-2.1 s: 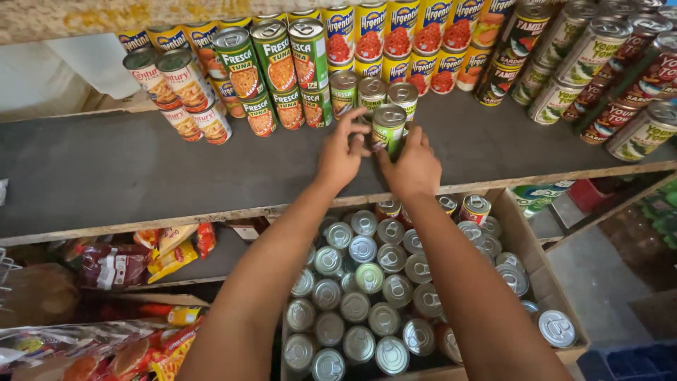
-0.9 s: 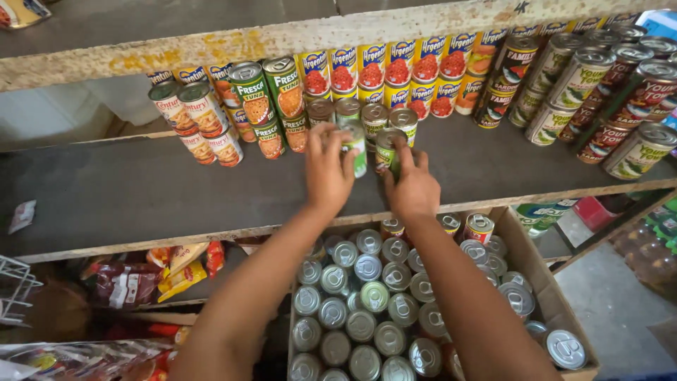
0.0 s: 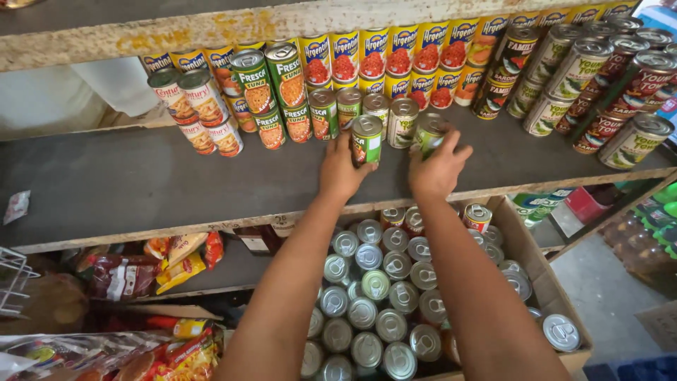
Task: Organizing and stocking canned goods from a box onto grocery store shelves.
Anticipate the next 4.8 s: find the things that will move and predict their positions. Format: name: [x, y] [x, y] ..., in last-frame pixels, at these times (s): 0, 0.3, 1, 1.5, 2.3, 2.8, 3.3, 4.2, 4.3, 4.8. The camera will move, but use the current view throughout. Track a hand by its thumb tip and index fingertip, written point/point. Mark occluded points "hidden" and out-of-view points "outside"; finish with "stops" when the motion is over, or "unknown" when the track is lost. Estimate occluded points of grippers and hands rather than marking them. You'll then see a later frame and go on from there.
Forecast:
light green sardine can: [428, 135] [423, 135] [428, 111] stops
green Fresca tuna can: [367, 141] [365, 140] [361, 131] [361, 131] [360, 131] [362, 129] [343, 132] [336, 135] stops
green Fresca tuna can: [254, 83] [254, 83] [254, 83] [254, 83] [254, 83] [254, 83] [254, 83] [238, 124] [235, 134] [235, 133]
left hand: [375, 167]/[350, 131] [374, 166]/[352, 132] [368, 158]/[344, 132] [369, 157]/[344, 137] [365, 156]/[343, 134] [353, 154]/[345, 139] [286, 121]/[250, 107] [256, 141]/[217, 123] [251, 150]/[216, 133] [250, 149]/[217, 139]
right hand: [415, 149]/[445, 127] [413, 153]/[433, 124] [412, 142]/[457, 97] [407, 123]/[443, 109] [381, 150]/[379, 126] [351, 155]/[366, 130] [343, 157]/[361, 132] [337, 160]/[352, 132] stops

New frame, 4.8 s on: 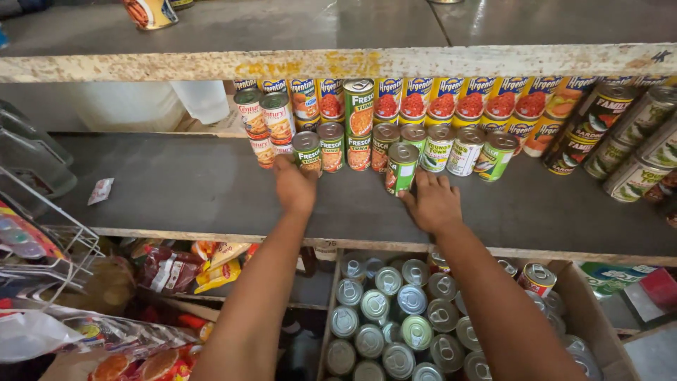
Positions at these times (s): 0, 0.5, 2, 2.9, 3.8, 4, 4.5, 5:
green Fresca tuna can: [401, 168] [401, 168] [404, 169] [309, 113] [305, 109] [305, 108] [302, 117] [302, 117]
left hand: [317, 171]/[290, 158] [313, 165]/[295, 151] [311, 161]/[306, 157] [313, 162]/[298, 149] [311, 159]/[300, 132] [310, 158]/[299, 131] [322, 167]/[322, 152] [329, 175]/[327, 152]
right hand: [400, 194]/[417, 171] [400, 195]/[417, 172] [397, 192]/[416, 167] [306, 129]/[328, 104] [308, 131]/[327, 99] [310, 134]/[322, 105] [360, 123]/[394, 94] [351, 122]/[375, 95]

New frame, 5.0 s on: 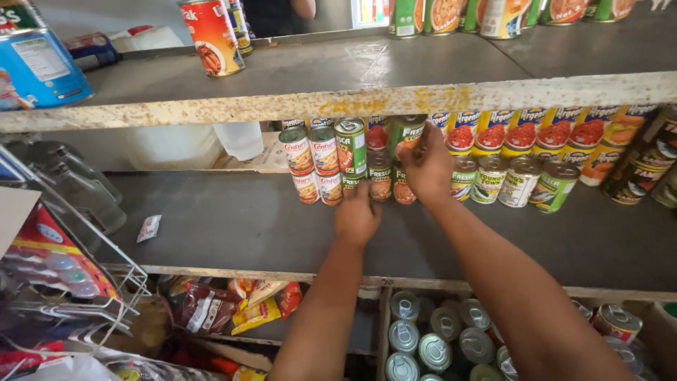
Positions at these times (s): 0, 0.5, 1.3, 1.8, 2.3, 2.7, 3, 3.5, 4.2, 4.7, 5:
green Fresca tuna can: [406, 135] [378, 136] [374, 141] stops
green Fresca tuna can: [484, 370] [484, 370] [484, 370] [484, 370] [487, 368] [489, 367] [500, 343] [453, 190] [408, 137] [402, 136] [401, 138]
left hand: [373, 202]/[371, 180] [373, 208]/[374, 192] [387, 213]/[382, 206] [409, 243]/[403, 232] outside/[488, 351] outside/[495, 339] [522, 360]/[498, 306] [424, 218]/[412, 196] [408, 222]/[396, 180] [404, 220]/[397, 186] [405, 220]/[403, 193]
right hand: [398, 150]/[421, 122] [375, 146]/[391, 125] [392, 217]/[396, 198] [557, 303]/[554, 294] [541, 376]/[539, 364] [539, 374]/[539, 358] outside/[508, 324] [430, 215]/[455, 187] [395, 153]/[422, 119] [394, 160]/[428, 124] [426, 193]/[441, 167]

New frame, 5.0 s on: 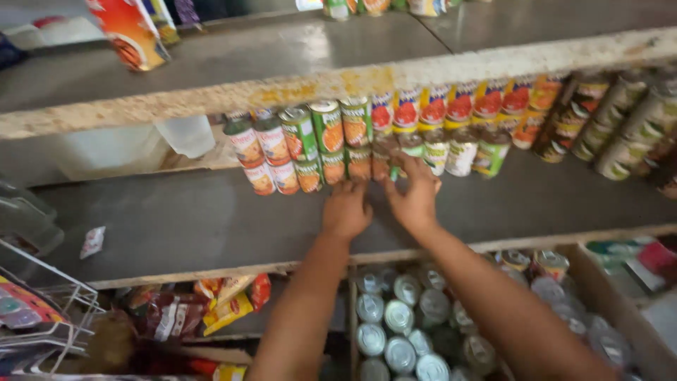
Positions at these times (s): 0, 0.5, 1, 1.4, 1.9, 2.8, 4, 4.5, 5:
green Fresca tuna can: [473, 314] [473, 314] [462, 313] [467, 317] [462, 243] [390, 122] [383, 124] stops
left hand: [367, 206]/[363, 180] [387, 230]/[380, 223] [447, 329]/[460, 301] [462, 336]/[471, 311] [469, 257]/[457, 219] [387, 202]/[376, 168] [381, 197]/[372, 175] [394, 233]/[387, 218] [441, 319]/[439, 294]
right hand: [384, 178]/[395, 151] [467, 291]/[466, 278] [474, 336]/[466, 299] [488, 333]/[482, 293] [451, 273]/[464, 229] [381, 132]/[396, 107] [400, 155]/[425, 119] [457, 282]/[455, 271] [454, 333]/[451, 314]

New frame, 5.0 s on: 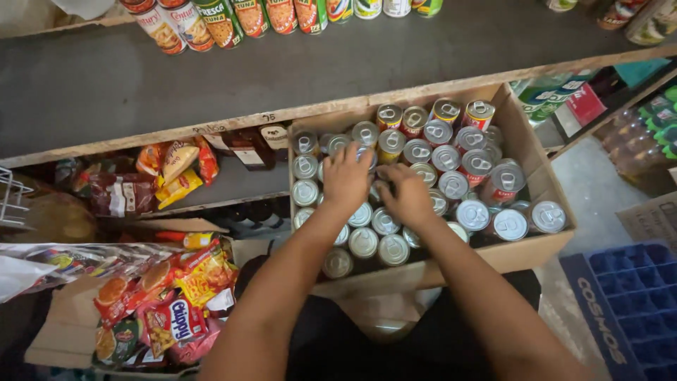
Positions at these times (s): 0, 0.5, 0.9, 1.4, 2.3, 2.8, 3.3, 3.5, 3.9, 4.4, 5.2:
green Fresca tuna can with silver lid: [366, 160] [389, 157] [403, 58] [362, 34] [324, 38] [397, 115] [375, 178] [374, 179] [376, 183] [379, 189] [379, 189]
yellow-orange can: [337, 146] hidden hidden hidden hidden hidden [342, 150] [341, 145] [372, 131] [357, 47] [431, 32]
left hand: [370, 175]/[370, 153] [387, 174]/[384, 162] [368, 50]/[359, 34] [343, 66]/[333, 31] [335, 63]/[306, 35] [371, 146]/[356, 102] [348, 163]/[341, 134] [349, 157]/[338, 126] [385, 139]/[363, 97] [363, 69]/[338, 41] [409, 92]/[407, 59]
right hand: [379, 186]/[378, 170] [381, 187]/[394, 149] [385, 81]/[403, 45] [350, 52]/[374, 17] [332, 64]/[339, 42] [372, 135]/[400, 95] [365, 193]/[378, 159] [365, 191]/[376, 157] [371, 162]/[386, 117] [356, 73]/[371, 32] [413, 58]/[442, 37]

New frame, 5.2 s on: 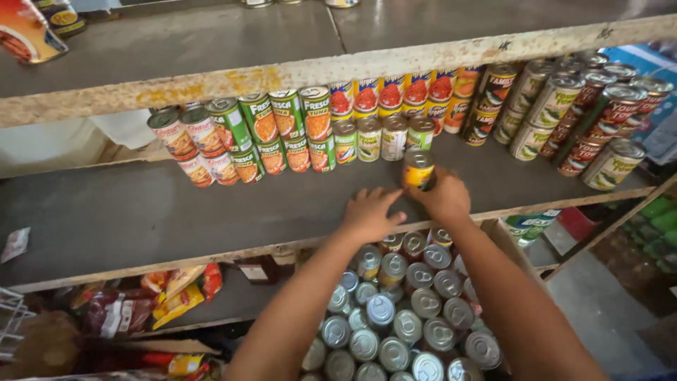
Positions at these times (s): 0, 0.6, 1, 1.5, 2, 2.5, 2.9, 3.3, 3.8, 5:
yellow-orange can: [419, 170] [448, 138] stops
yellow-orange can: [368, 262] hidden hidden hidden hidden [373, 265] [369, 273] [380, 284] [359, 200] [349, 159]
yellow-orange can: [392, 270] hidden hidden hidden hidden [397, 272] [395, 272] [416, 274] [414, 200] [384, 160]
left hand: [404, 218]/[400, 189] [428, 186]/[428, 149] [424, 180]/[428, 151] [419, 191]/[423, 168] [410, 215]/[406, 215] [376, 278]/[371, 248] [375, 280]/[370, 260] [389, 295]/[376, 264] [372, 204]/[352, 183] [354, 177]/[335, 175]
right hand: [405, 189]/[428, 172] [440, 176]/[456, 147] [425, 174]/[440, 147] [417, 176]/[427, 152] [417, 216]/[412, 197] [393, 286]/[396, 255] [386, 281]/[393, 257] [403, 280]/[419, 252] [400, 203]/[419, 176] [369, 179]/[396, 180]

